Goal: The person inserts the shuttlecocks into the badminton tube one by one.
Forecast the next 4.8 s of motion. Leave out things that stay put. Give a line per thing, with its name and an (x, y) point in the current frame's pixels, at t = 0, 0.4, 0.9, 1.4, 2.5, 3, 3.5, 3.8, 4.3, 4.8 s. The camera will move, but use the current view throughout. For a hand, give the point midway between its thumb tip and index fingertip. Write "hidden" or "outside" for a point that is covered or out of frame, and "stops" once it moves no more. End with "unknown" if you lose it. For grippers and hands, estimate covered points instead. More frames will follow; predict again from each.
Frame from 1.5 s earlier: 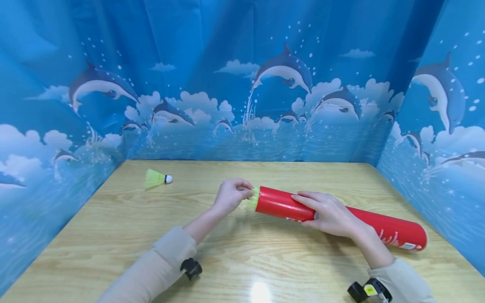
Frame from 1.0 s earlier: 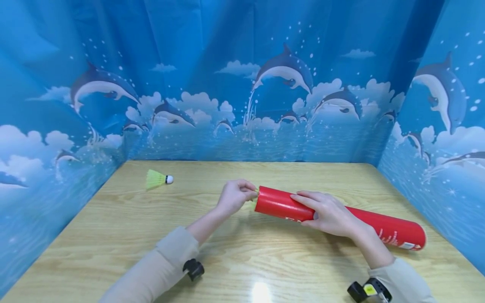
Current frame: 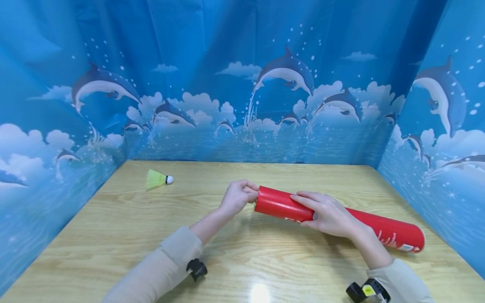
yellow shuttlecock: (159, 179) (159, 179) (159, 179) (159, 179) (159, 179) (158, 179) (167, 179) (172, 179) (188, 176) (208, 180)
left hand: (257, 194) (258, 195) (259, 195) (244, 190) (156, 166) (146, 176) unknown

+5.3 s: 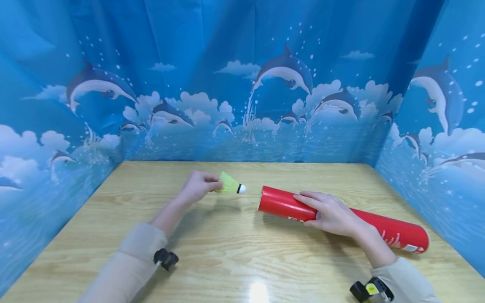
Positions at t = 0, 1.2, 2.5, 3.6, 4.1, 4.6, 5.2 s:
yellow shuttlecock: (230, 185) (253, 197) (255, 197) (258, 198) hidden hidden hidden
left hand: (220, 184) (248, 196) (251, 196) (259, 198) stops

